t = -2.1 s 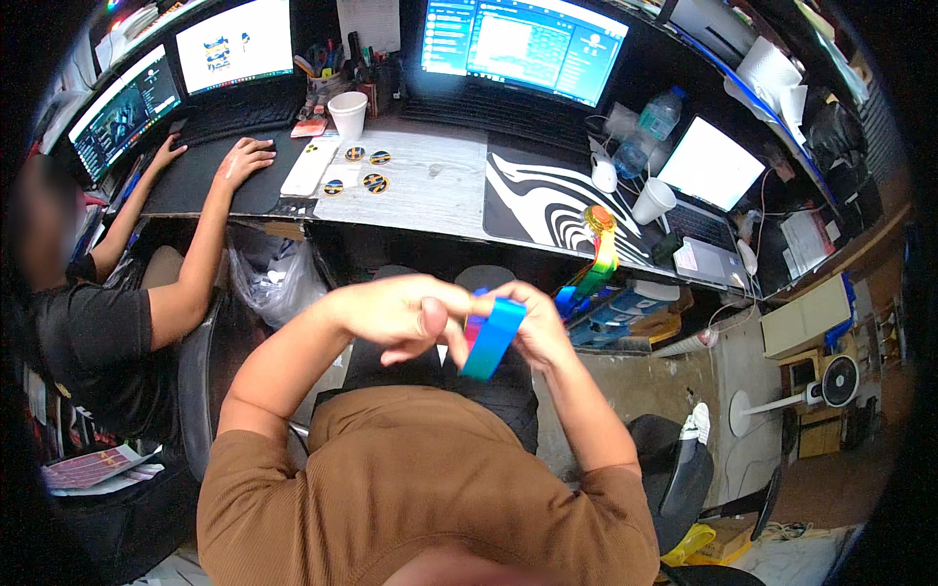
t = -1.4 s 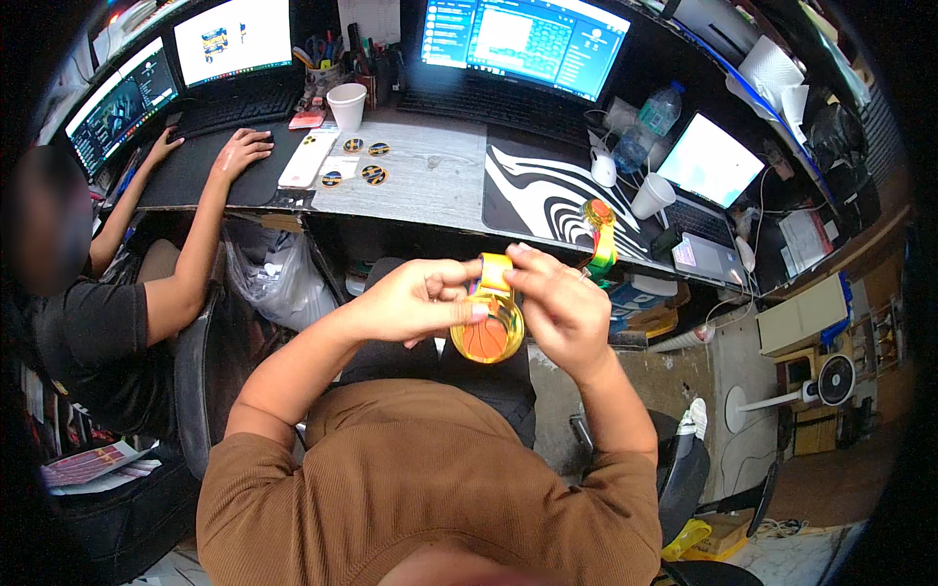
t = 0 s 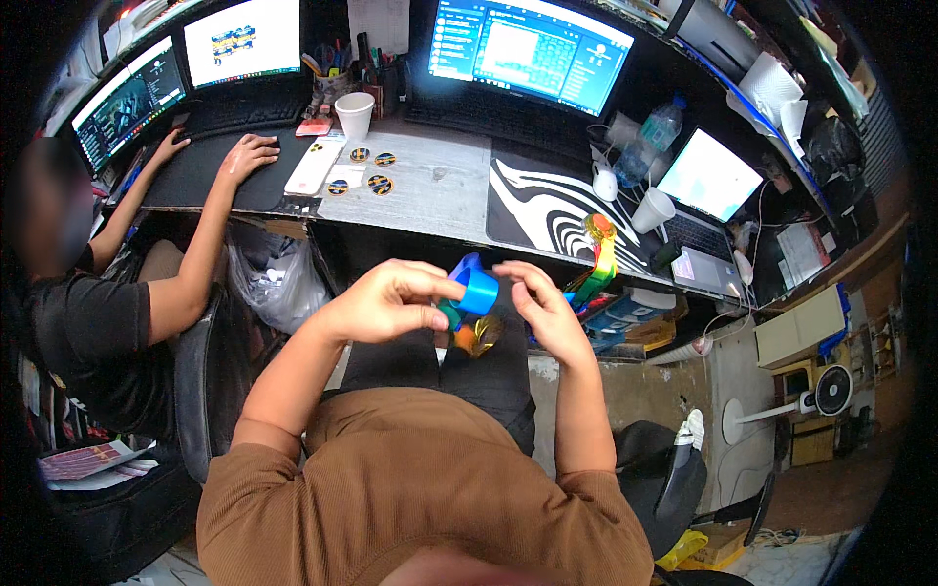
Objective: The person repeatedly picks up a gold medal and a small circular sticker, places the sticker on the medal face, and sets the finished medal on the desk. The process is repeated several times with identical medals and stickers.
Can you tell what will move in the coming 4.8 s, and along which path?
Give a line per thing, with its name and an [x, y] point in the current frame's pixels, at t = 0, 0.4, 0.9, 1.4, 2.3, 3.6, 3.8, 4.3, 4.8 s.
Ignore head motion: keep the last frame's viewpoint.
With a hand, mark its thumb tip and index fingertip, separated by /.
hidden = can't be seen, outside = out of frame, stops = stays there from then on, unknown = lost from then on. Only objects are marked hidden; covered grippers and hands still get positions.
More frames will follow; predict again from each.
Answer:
gold medal with rainbow ribbon: [475, 335] [421, 363] [463, 324] [489, 334] [401, 371] [473, 349] [487, 326] [466, 324] [438, 341]
left hand: [447, 333]/[474, 303] [446, 335]/[455, 334] [492, 342]/[480, 293] [487, 321]/[511, 320] [416, 219]/[463, 264] [509, 247]/[526, 179] [506, 233]/[518, 174] [496, 231]/[506, 184] [471, 253]/[503, 208]
right hand: [505, 287]/[499, 266] [481, 318]/[468, 296] [552, 299]/[544, 286] [559, 301]/[540, 282] [566, 273]/[579, 272] [492, 295]/[485, 283] [496, 311]/[483, 290] [479, 307]/[481, 296] [473, 327]/[465, 329]

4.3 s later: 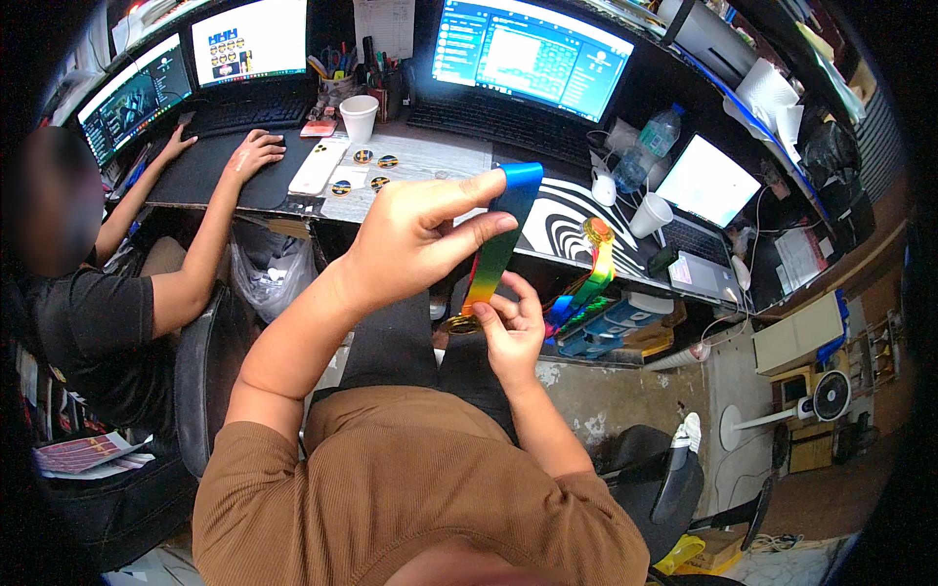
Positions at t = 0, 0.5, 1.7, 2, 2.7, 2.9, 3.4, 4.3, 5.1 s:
gold medal with rainbow ribbon: [465, 321] [436, 337] [495, 316] [494, 304] [494, 293] [488, 290] [466, 202] [437, 150] [443, 148]
left hand: [495, 229]/[505, 184] [470, 249]/[502, 208] [486, 317]/[495, 249] [483, 325]/[496, 254] [476, 323]/[494, 259] [473, 317]/[489, 259] [435, 237]/[437, 211] [456, 193]/[451, 173] [453, 192]/[449, 172]
right hand: [477, 306]/[480, 295] [472, 325]/[463, 328] [511, 307]/[525, 271] [512, 299]/[527, 261] [513, 286]/[525, 269] [507, 284]/[526, 250] [476, 204]/[489, 191] [450, 156]/[455, 152] [457, 156]/[459, 154]

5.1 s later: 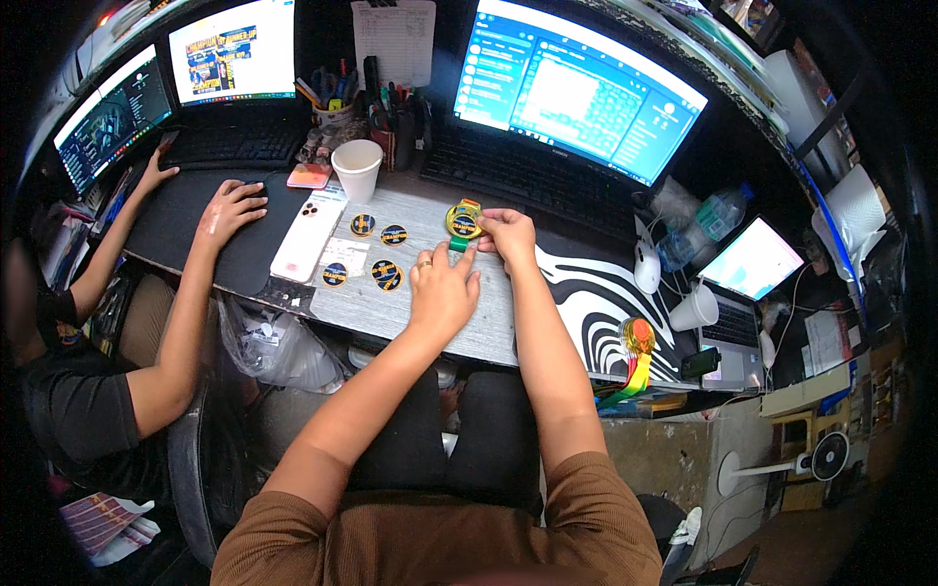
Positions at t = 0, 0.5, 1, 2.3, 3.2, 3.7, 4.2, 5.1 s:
gold medal with rainbow ribbon: [638, 334] [638, 334] [638, 334] [615, 370] [377, 414] [344, 379] [390, 375] [410, 411]
round black champion sticker: [393, 234] [393, 234] [393, 234] [393, 234] [402, 233] [403, 282] [447, 376] [457, 410]
left hand: [475, 276]/[471, 248] [474, 278]/[470, 249] [475, 279]/[470, 251] [510, 395]/[534, 423] [366, 376]/[395, 351] [358, 343]/[349, 314] [427, 368]/[421, 334] [450, 409]/[440, 370]
right hand: [480, 219]/[482, 214] [481, 218]/[481, 215] [483, 219]/[481, 217] [582, 389]/[632, 344] [405, 234]/[409, 219] [408, 271]/[401, 268] [444, 364]/[451, 336] [464, 395]/[470, 373]

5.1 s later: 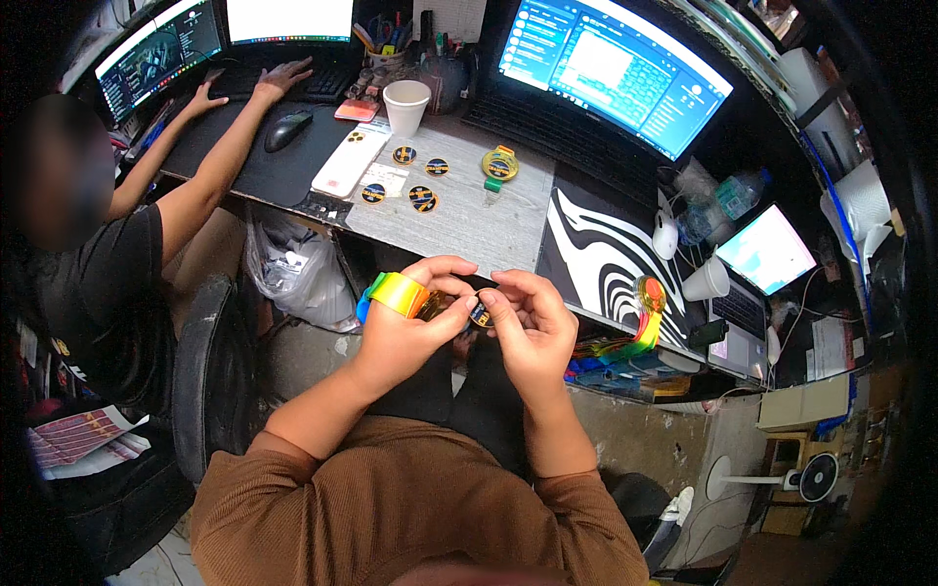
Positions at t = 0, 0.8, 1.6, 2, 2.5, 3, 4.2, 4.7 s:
gold medal with rainbow ribbon: [435, 305] [421, 369] [449, 410] [448, 373] [454, 362] [449, 391] [466, 435] [465, 434]
round black champion sticker: [479, 314] [489, 386] [485, 388] [494, 369] [496, 378] [507, 375] [461, 461] [459, 460]
left hand: [473, 307]/[469, 269] [481, 372]/[480, 326] [466, 378]/[489, 350] [490, 359]/[492, 325] [495, 364]/[487, 325] [495, 372]/[478, 331] [488, 330]/[552, 384] [486, 330]/[552, 381]
right hand: [488, 296]/[497, 276] [495, 356]/[507, 339] [498, 386]/[503, 342] [500, 361]/[499, 333] [508, 365]/[511, 348] [505, 403]/[534, 403] [478, 474]/[475, 468] [477, 469]/[474, 464]

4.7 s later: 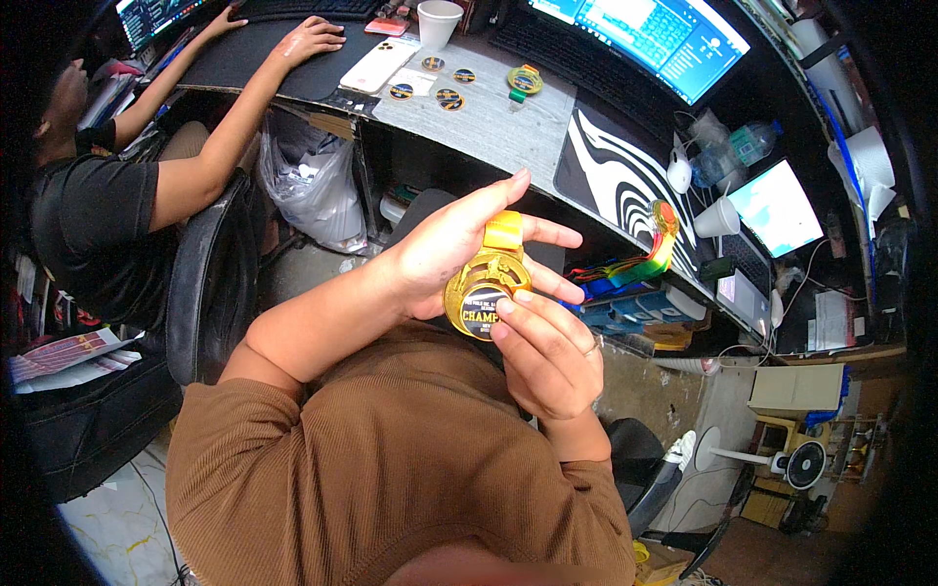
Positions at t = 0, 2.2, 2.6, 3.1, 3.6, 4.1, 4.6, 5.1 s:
gold medal with rainbow ribbon: [488, 294] [490, 285] [493, 274] [499, 263] [507, 274] [497, 258] [501, 268] [485, 215]
round black champion sticker: [484, 312] [489, 293] [488, 284] [498, 276] [505, 288] [496, 273] [498, 282] [484, 225]
left hand: [521, 171]/[579, 249] [485, 253]/[518, 239] [489, 247]/[514, 239] [514, 263]/[531, 224] [522, 271]/[540, 233] [509, 246]/[523, 216] [513, 258]/[529, 229] [473, 179]/[502, 165]
right hand: [498, 338]/[497, 326] [520, 310]/[511, 298] [512, 309]/[505, 293] [504, 314]/[498, 292] [507, 322]/[503, 316] [504, 325]/[509, 313] [525, 295]/[516, 280] [623, 189]/[623, 188]

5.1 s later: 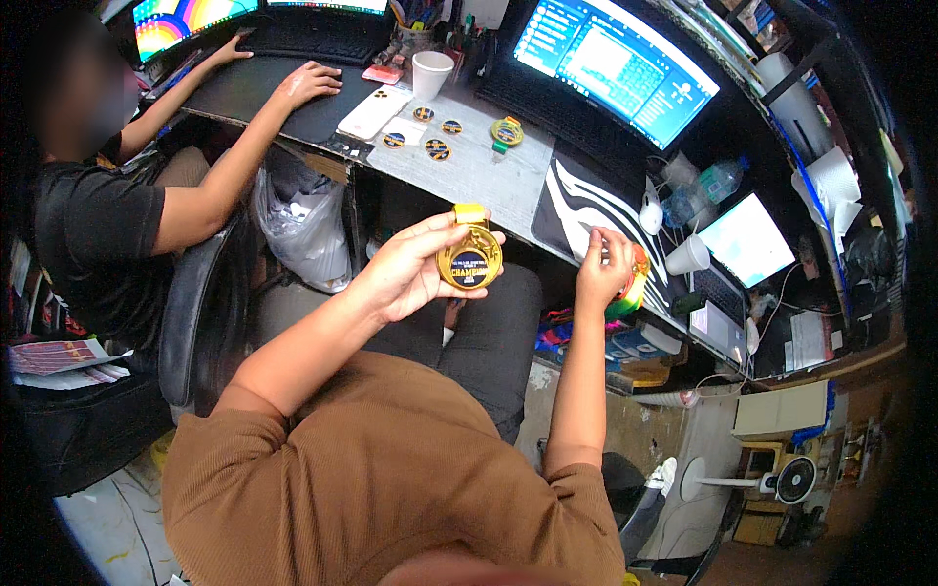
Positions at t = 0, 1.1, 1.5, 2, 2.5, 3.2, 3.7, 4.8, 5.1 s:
gold medal with rainbow ribbon: [469, 259] [477, 267] [476, 266] [486, 277] [491, 298] [485, 285] [486, 288] [492, 301] [494, 308]
round black champion sticker: [467, 268] [472, 276] [472, 275] [483, 284] [499, 306] [495, 284] [495, 283] [493, 293] [490, 299]
left hand: [459, 226]/[484, 214] [460, 215]/[505, 221] [461, 212]/[508, 219] [467, 230]/[496, 240] [486, 301]/[503, 276] [477, 292]/[494, 247] [472, 278]/[480, 255] [471, 296]/[483, 269] [474, 299]/[489, 270]
right hand: [595, 234]/[595, 232] [446, 335]/[457, 283] [465, 339]/[476, 298] [510, 292]/[521, 261] [527, 290]/[539, 262] [507, 306]/[520, 274] [509, 310]/[521, 273] [511, 318]/[526, 283] [514, 317]/[522, 282]

